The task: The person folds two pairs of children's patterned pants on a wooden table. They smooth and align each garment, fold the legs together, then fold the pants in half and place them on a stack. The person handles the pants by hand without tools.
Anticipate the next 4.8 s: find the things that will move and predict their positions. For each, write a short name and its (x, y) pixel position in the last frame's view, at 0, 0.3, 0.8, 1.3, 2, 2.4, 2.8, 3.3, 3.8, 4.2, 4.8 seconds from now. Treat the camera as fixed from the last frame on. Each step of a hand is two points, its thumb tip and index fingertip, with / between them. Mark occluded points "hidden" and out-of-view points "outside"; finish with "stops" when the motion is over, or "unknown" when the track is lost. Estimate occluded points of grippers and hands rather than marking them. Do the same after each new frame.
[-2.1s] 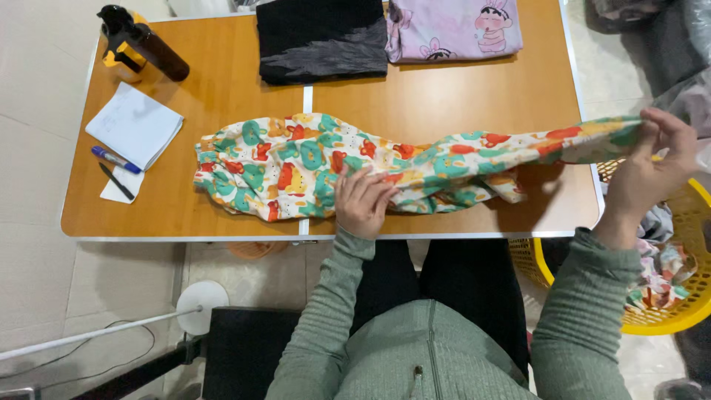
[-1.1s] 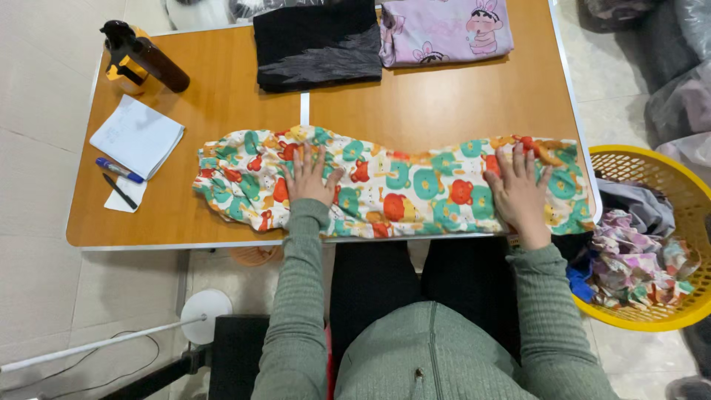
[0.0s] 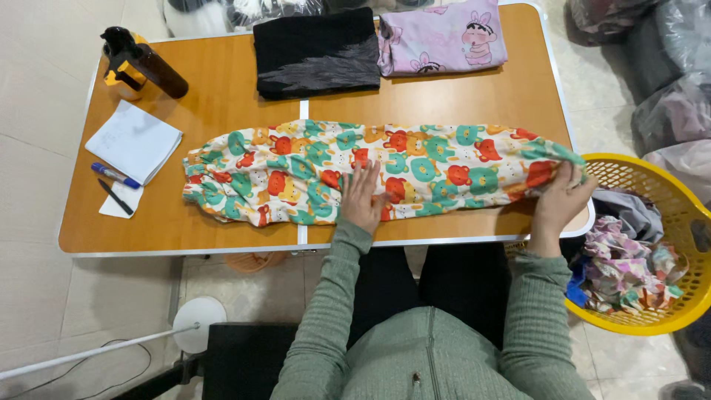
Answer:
colorful animal-print children's pants: (375, 170) (354, 169) (329, 175) (326, 172) (333, 180) (331, 181) (339, 181) (344, 171) (346, 170) (354, 170) (355, 169)
left hand: (389, 192)/(374, 161) (338, 208)/(302, 177) (369, 183)/(351, 156) (357, 179)/(351, 161) (312, 171)/(312, 172) (245, 180)/(236, 178) (361, 179)/(362, 172) (365, 136)/(358, 115) (367, 182)/(331, 154) (368, 183)/(347, 159) (348, 174)/(328, 153)
right hand: (565, 163)/(570, 170) (441, 122)/(473, 107) (454, 140)/(485, 117) (515, 144)/(520, 147) (495, 174)/(514, 158) (502, 199)/(509, 179) (534, 179)/(535, 188) (545, 149)/(553, 150) (535, 160)/(533, 168) (544, 157)/(560, 151) (514, 179)/(546, 153)

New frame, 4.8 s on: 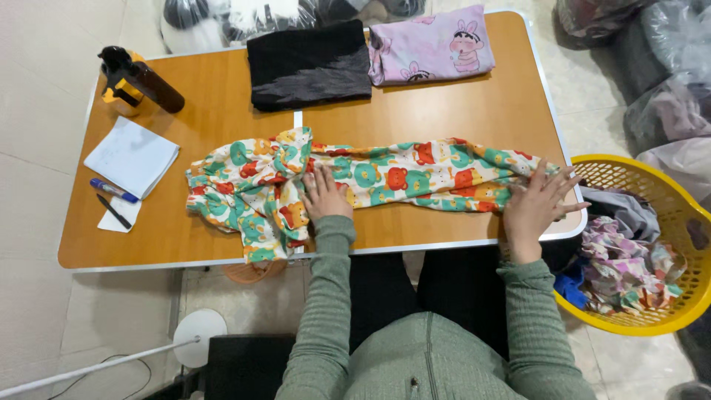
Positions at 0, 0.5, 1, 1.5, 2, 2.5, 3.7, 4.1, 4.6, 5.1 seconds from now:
left hand: (349, 183)/(329, 163) (383, 171)/(362, 150) (384, 169)/(367, 148) (387, 165)/(366, 144) (399, 165)/(371, 142) (387, 150)/(355, 134) (383, 180)/(366, 159) (386, 190)/(373, 169) (370, 182)/(363, 169) (363, 132)/(360, 135)
right hand: (513, 186)/(544, 160) (495, 182)/(523, 162) (492, 176)/(515, 157) (440, 189)/(439, 175) (386, 207)/(389, 198) (375, 237)/(379, 229) (435, 175)/(448, 151) (478, 169)/(500, 154) (529, 155)/(538, 147) (561, 143)/(568, 143)

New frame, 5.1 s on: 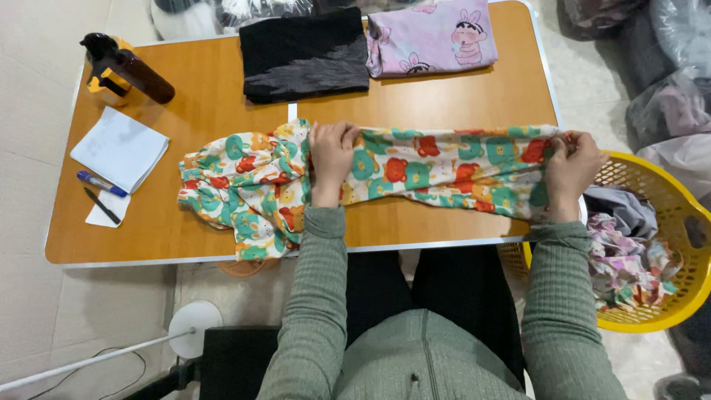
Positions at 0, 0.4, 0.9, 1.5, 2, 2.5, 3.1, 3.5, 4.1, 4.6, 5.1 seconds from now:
colorful animal-print children's pants: (355, 167) (350, 166) (349, 169) (354, 173) (350, 165) (358, 169) (358, 148) (399, 182) (399, 171) (393, 173) (393, 175)
left hand: (356, 127)/(353, 130) (370, 153)/(365, 143) (357, 187)/(356, 187) (328, 158)/(327, 154) (265, 159)/(264, 140) (334, 149)/(328, 136) (310, 141)/(309, 137) (303, 139)/(303, 136) (385, 174)/(370, 145) (400, 183)/(390, 154) (289, 201)/(253, 194)
right hand: (557, 139)/(564, 138) (546, 145)/(578, 130) (555, 181)/(560, 172) (573, 176)/(574, 164) (548, 147)/(538, 144) (543, 161)/(547, 151) (588, 147)/(579, 143) (620, 163)/(622, 155) (475, 170)/(502, 146) (444, 182)/(462, 159) (409, 195)/(422, 169)

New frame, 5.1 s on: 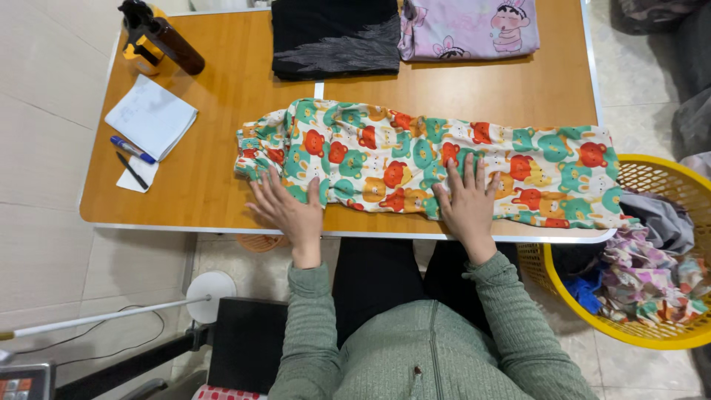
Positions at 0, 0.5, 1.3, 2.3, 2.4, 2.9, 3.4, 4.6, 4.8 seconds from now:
colorful animal-print children's pants: (420, 164) (421, 164) (422, 163) (432, 165) (434, 164) (425, 168) (419, 162) (418, 172) (416, 172)
left hand: (315, 181)/(280, 170) (397, 170)/(395, 159) (322, 159)/(318, 158) (376, 149)/(360, 130) (367, 154)/(345, 133) (338, 163)/(320, 144) (369, 165)/(370, 166) (415, 197)/(411, 168) (414, 195)/(410, 169)
right hand: (436, 186)/(451, 160) (440, 185)/(454, 161) (440, 183)/(454, 160) (469, 175)/(489, 148) (489, 171)/(496, 152) (647, 166)/(657, 148) (633, 172)/(642, 157) (611, 162)/(628, 152) (629, 156)/(635, 150)

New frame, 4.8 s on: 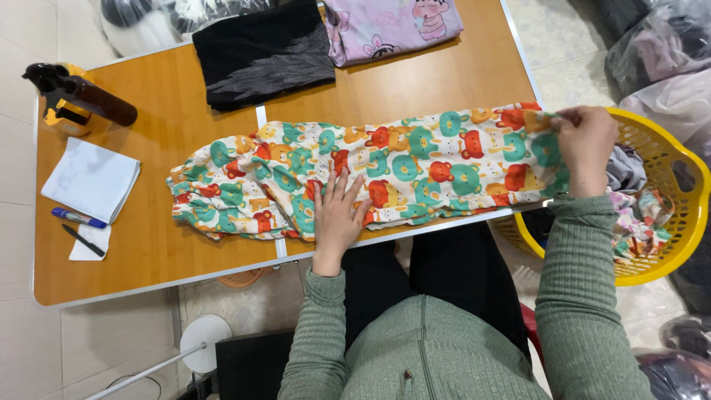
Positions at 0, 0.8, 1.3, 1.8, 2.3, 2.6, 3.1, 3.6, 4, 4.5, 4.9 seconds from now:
colorful animal-print children's pants: (369, 178) (359, 170) (364, 165) (355, 164) (357, 166) (363, 166) (360, 168) (365, 168) (361, 168) (363, 168) (345, 170)
left hand: (370, 202)/(361, 177) (350, 206)/(348, 190) (275, 196)/(255, 187) (188, 204)/(187, 214) (176, 221)/(166, 203) (200, 216)/(175, 201) (171, 232)/(162, 224) (194, 218)/(188, 229) (164, 222)/(160, 229) (262, 187)/(239, 176) (265, 190)/(237, 173)
right hand: (559, 122)/(562, 116) (556, 110)/(552, 100) (417, 172)/(432, 143) (412, 173)/(423, 144) (409, 172)/(423, 143) (410, 172)/(423, 145) (410, 174)/(422, 147) (411, 172)/(423, 145) (410, 172)/(422, 145) (416, 167)/(425, 151) (420, 169)/(429, 151)

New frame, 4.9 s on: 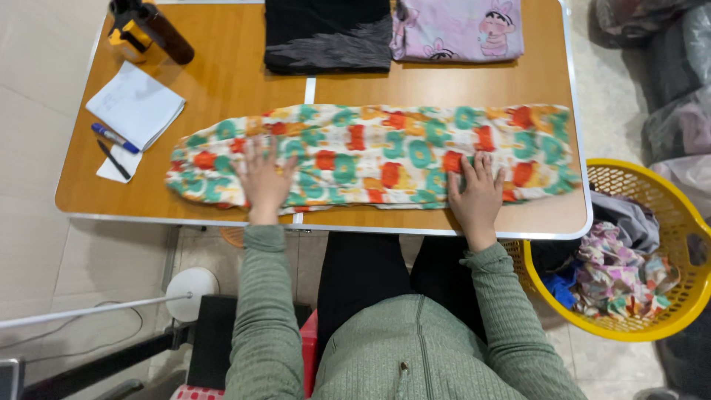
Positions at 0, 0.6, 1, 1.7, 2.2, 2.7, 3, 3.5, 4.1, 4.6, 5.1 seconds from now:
colorful animal-print children's pants: (378, 157) (350, 153) (351, 154) (351, 154) (351, 154) (351, 154) (351, 154) (338, 151) (388, 154) (377, 156) (348, 155)
left hand: (294, 157)/(271, 134) (353, 167)/(330, 144) (399, 179)/(383, 150) (399, 178)/(384, 149) (399, 177)/(384, 149) (400, 181)/(381, 148) (402, 184)/(381, 149) (406, 188)/(388, 152) (401, 175)/(392, 146) (379, 166)/(364, 138) (351, 159)/(346, 150)
right hand: (451, 174)/(465, 158) (473, 163)/(514, 149) (500, 163)/(537, 157) (474, 149)/(496, 125) (487, 119)/(504, 95) (465, 168)/(485, 141) (489, 168)/(522, 146) (499, 166)/(524, 170) (583, 157)/(625, 146) (512, 118)/(538, 84) (381, 200)/(380, 160)

